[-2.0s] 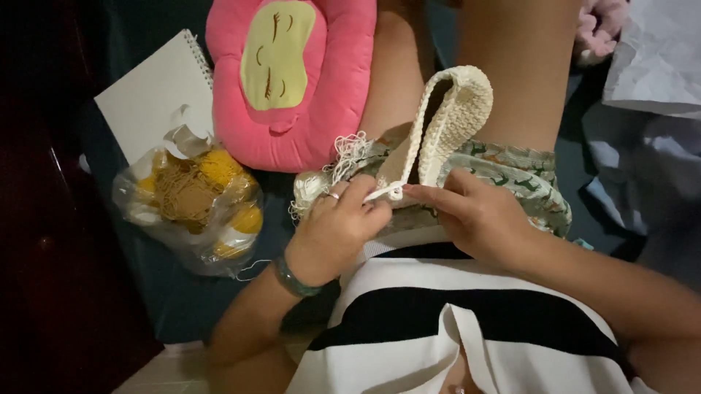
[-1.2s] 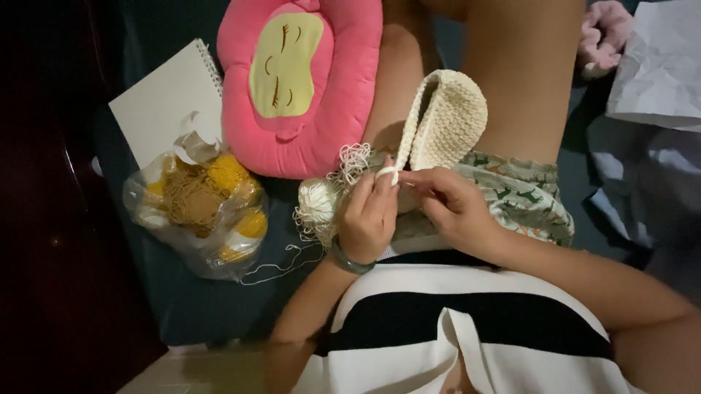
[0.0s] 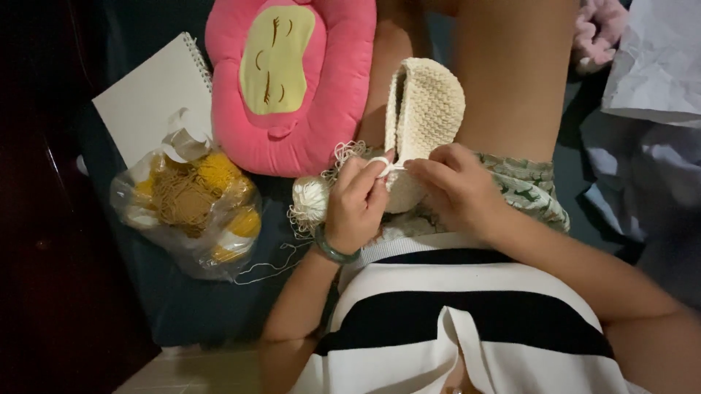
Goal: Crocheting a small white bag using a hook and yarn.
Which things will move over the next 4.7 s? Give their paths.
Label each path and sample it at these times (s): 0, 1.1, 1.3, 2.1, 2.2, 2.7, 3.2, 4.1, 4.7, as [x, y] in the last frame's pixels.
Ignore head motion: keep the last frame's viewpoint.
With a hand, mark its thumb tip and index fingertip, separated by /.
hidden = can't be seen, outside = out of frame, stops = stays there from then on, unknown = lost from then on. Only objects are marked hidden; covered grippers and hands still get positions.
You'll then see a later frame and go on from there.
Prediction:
cream crocheted bag: [424, 123] [431, 123] [434, 123] [455, 206] [458, 204] [462, 208] stops
metal crochet hook: [402, 167] [419, 160] [412, 155] [450, 116] [448, 118] [459, 122] [461, 126] [458, 134] [446, 139]
left hand: [382, 177]/[390, 161] [388, 164]/[401, 159] [367, 150]/[394, 155] [439, 129]/[458, 88] [436, 131]/[456, 88] [440, 137]/[456, 93] [442, 139]/[455, 96] [444, 145]/[442, 92] [408, 104]/[440, 74]
right hand: [423, 172]/[412, 166] [428, 164]/[425, 154] [427, 153]/[423, 149] [449, 122]/[433, 104] [460, 120]/[448, 101] [472, 123]/[467, 112] [468, 129]/[467, 119] [458, 135]/[462, 127] [457, 141]/[439, 119]

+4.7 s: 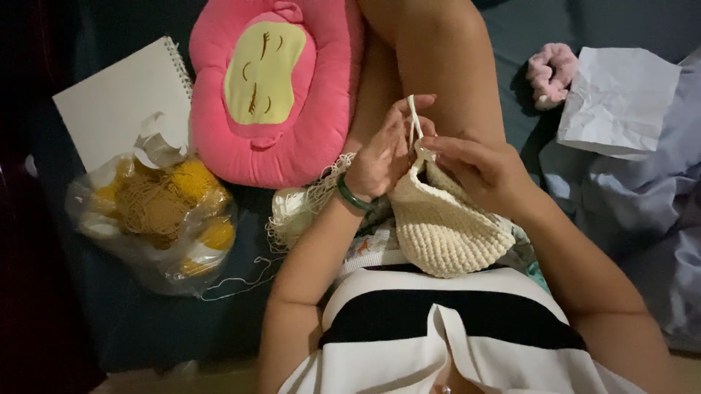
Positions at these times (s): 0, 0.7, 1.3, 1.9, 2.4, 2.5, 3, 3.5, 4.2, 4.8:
cream crocheted bag: [447, 223] [440, 218] [436, 217] [437, 213] [434, 211] [434, 213] [445, 217] [448, 221] stops
metal crochet hook: [434, 154] [420, 151] hidden hidden hidden hidden [445, 138] [448, 140] [465, 147] [460, 161]
loose white yarn: [333, 175] [333, 172] [334, 172] [343, 173] [387, 105] [398, 107] [351, 156] [351, 158] [347, 156] [355, 150]
left hand: [400, 120]/[428, 96] [403, 110]/[413, 90] [401, 98]/[413, 86] [391, 142]/[406, 91] [405, 146]/[392, 105] [427, 158]/[412, 96] [427, 156]/[443, 103] [433, 166]/[464, 113] [434, 178]/[470, 143] [432, 172]/[457, 147]
right hand: [443, 157]/[429, 136] [427, 159]/[420, 145] [415, 158]/[405, 141] [420, 154]/[406, 137] [416, 150]/[406, 131] [415, 144]/[404, 121] [446, 132]/[442, 132] [464, 131]/[452, 140] [464, 147]/[489, 158] [475, 160]/[474, 155]

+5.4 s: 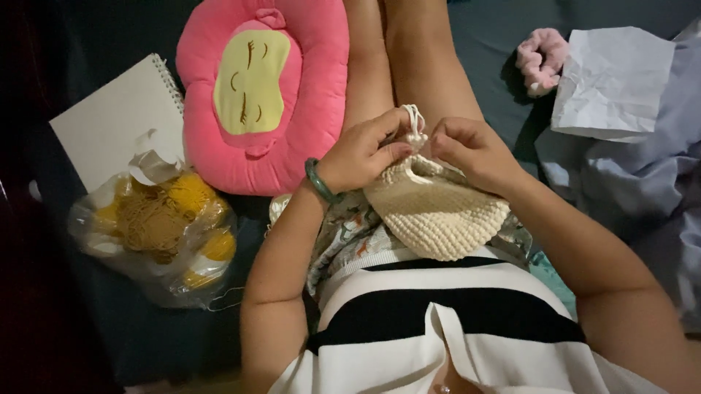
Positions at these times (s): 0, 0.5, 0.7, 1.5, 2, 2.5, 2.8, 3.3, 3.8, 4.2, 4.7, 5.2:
cream crocheted bag: [438, 210] [419, 217] [417, 221] [412, 220] [407, 221] [401, 220] [400, 215] [399, 213] [409, 227] [414, 234] [428, 231] [428, 228]
metal crochet hook: [430, 138] [424, 126] [434, 134] [407, 151] [386, 158] [375, 170] [376, 165] [379, 156] [382, 169] [407, 153] [430, 151] [433, 150]
loose white yarn: [412, 116] [399, 128] [399, 144] [391, 134] [361, 140] [338, 147] [309, 152] [310, 134] [304, 153] [317, 163] [322, 168] [324, 166]
left hand: [415, 147]/[418, 133] [396, 150]/[404, 139] [391, 151]/[399, 146] [388, 161]/[396, 129] [356, 129]/[360, 104] [306, 101]/[319, 78] [300, 131]/[295, 129] [347, 152]/[353, 155] [374, 181]/[383, 157] [396, 161]/[401, 133] [411, 151]/[394, 95] [406, 150]/[398, 99]
right hand: [429, 137]/[430, 156] [412, 133]/[426, 159] [416, 142]/[425, 169] [399, 170]/[403, 146] [369, 164]/[367, 156] [367, 182]/[358, 183] [379, 173]/[360, 154] [383, 175]/[376, 148] [400, 183]/[403, 163] [411, 166]/[406, 158] [438, 153]/[441, 144] [449, 153]/[449, 155]

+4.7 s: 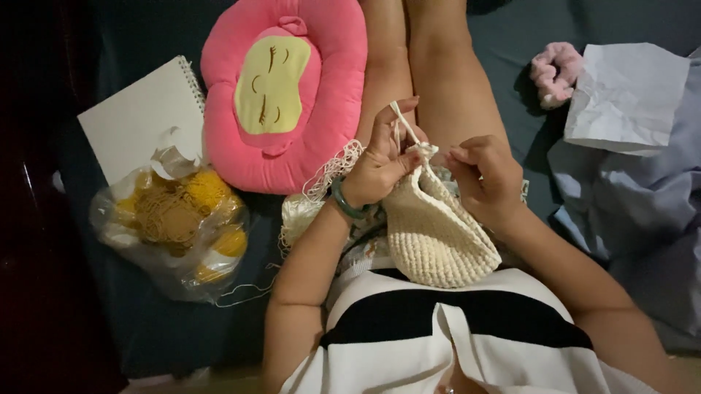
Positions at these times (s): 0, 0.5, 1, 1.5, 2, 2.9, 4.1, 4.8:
cream crocheted bag: [438, 232] [438, 230] [438, 225] [438, 218] [436, 217] [428, 213] [429, 216] [435, 220]
metal crochet hook: [442, 154] [446, 154] [451, 158] [444, 145] [423, 147] [404, 147] [422, 145] [423, 151]
loose white yarn: [337, 166] [339, 165] [341, 164] [337, 165] [337, 165] [329, 143] [326, 153] [330, 155]
left hand: [424, 154]/[410, 99] [419, 153]/[414, 103] [419, 150]/[438, 129] [424, 153]/[431, 147] [403, 135]/[417, 119] [366, 138]/[335, 118] [404, 144]/[412, 111] [408, 164]/[414, 126]
right hand: [450, 156]/[454, 148] [462, 157]/[462, 158] [466, 168]/[465, 168] [442, 138]/[446, 155] [399, 162]/[405, 128] [400, 163]/[394, 147] [425, 152]/[426, 132] [425, 171]/[425, 149]

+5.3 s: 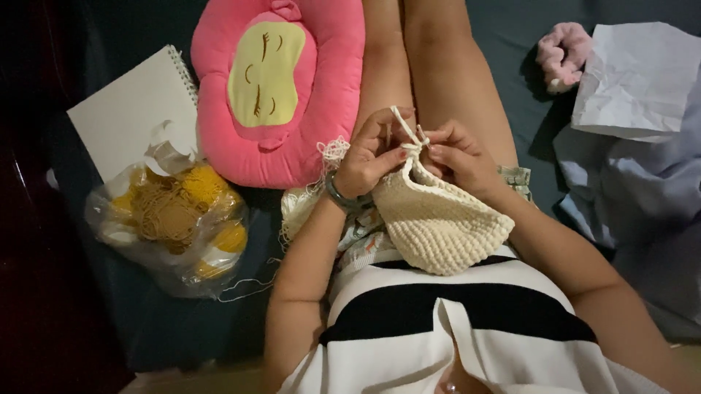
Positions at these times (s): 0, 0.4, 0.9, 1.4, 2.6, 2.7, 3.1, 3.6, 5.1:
cream crocheted bag: [438, 219] [440, 221] [442, 219] [444, 221] [441, 209] [440, 210] [440, 206] [433, 212] [417, 223]
metal crochet hook: [423, 137] [426, 150] [429, 153] [439, 157] [429, 160] [427, 154] [424, 158] hidden [400, 184]
left hand: [409, 153]/[409, 112] [407, 158]/[409, 116] [411, 159]/[410, 114] [417, 160]/[416, 117] [405, 166]/[407, 123] [405, 163]/[405, 121] [410, 162]/[416, 133] [412, 168]/[419, 154] [368, 184]/[370, 182]
right hand: [430, 149]/[423, 134] [433, 159]/[426, 146] [445, 157]/[433, 149] [449, 163]/[440, 153] [448, 157]/[431, 166] [441, 151]/[430, 160] [445, 168]/[415, 157] [450, 182]/[428, 170] [411, 197]/[392, 173]

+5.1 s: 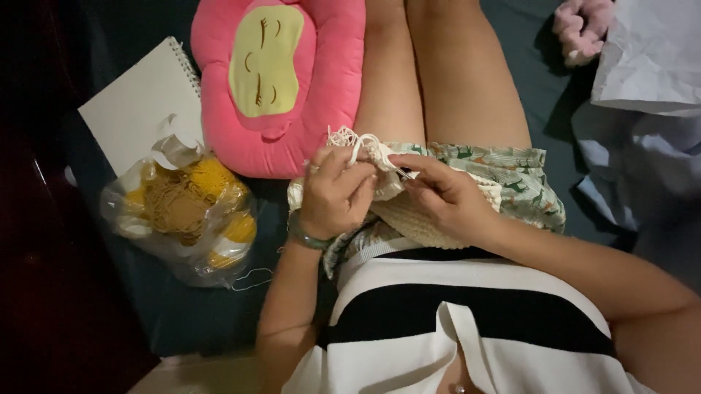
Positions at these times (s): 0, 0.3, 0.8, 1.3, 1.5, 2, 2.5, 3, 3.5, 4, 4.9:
cream crocheted bag: [422, 213] [418, 216] [417, 214] [415, 216] [415, 216] [406, 212] [409, 210] [418, 208] [408, 208] [412, 204] [420, 203]
metal crochet hook: [403, 173] [403, 177] [404, 174] [403, 172] [403, 176] [396, 177] [412, 180] [427, 163] [418, 165] [425, 161] [432, 161]
loose white yarn: [344, 140] [341, 149] [344, 147] [340, 152] [342, 150] [352, 147] [367, 142] [341, 152] stops
left hand: [371, 174]/[373, 172] [388, 188]/[385, 140] [386, 165]/[398, 148] [393, 167]/[364, 136] [392, 170]/[354, 141] [395, 185]/[369, 125] [394, 180]/[378, 104] [411, 151]/[404, 111] [395, 153]/[395, 127] [400, 156]/[389, 130] [404, 136]/[406, 104]
right hand: [415, 186]/[394, 162] [408, 182]/[390, 158] [407, 183]/[393, 164] [405, 185]/[396, 165] [401, 189]/[396, 169] [399, 187]/[402, 176] [417, 191]/[418, 186] [424, 190]/[413, 174] [413, 189]/[411, 182] [420, 176]/[418, 156] [445, 176]/[424, 150]

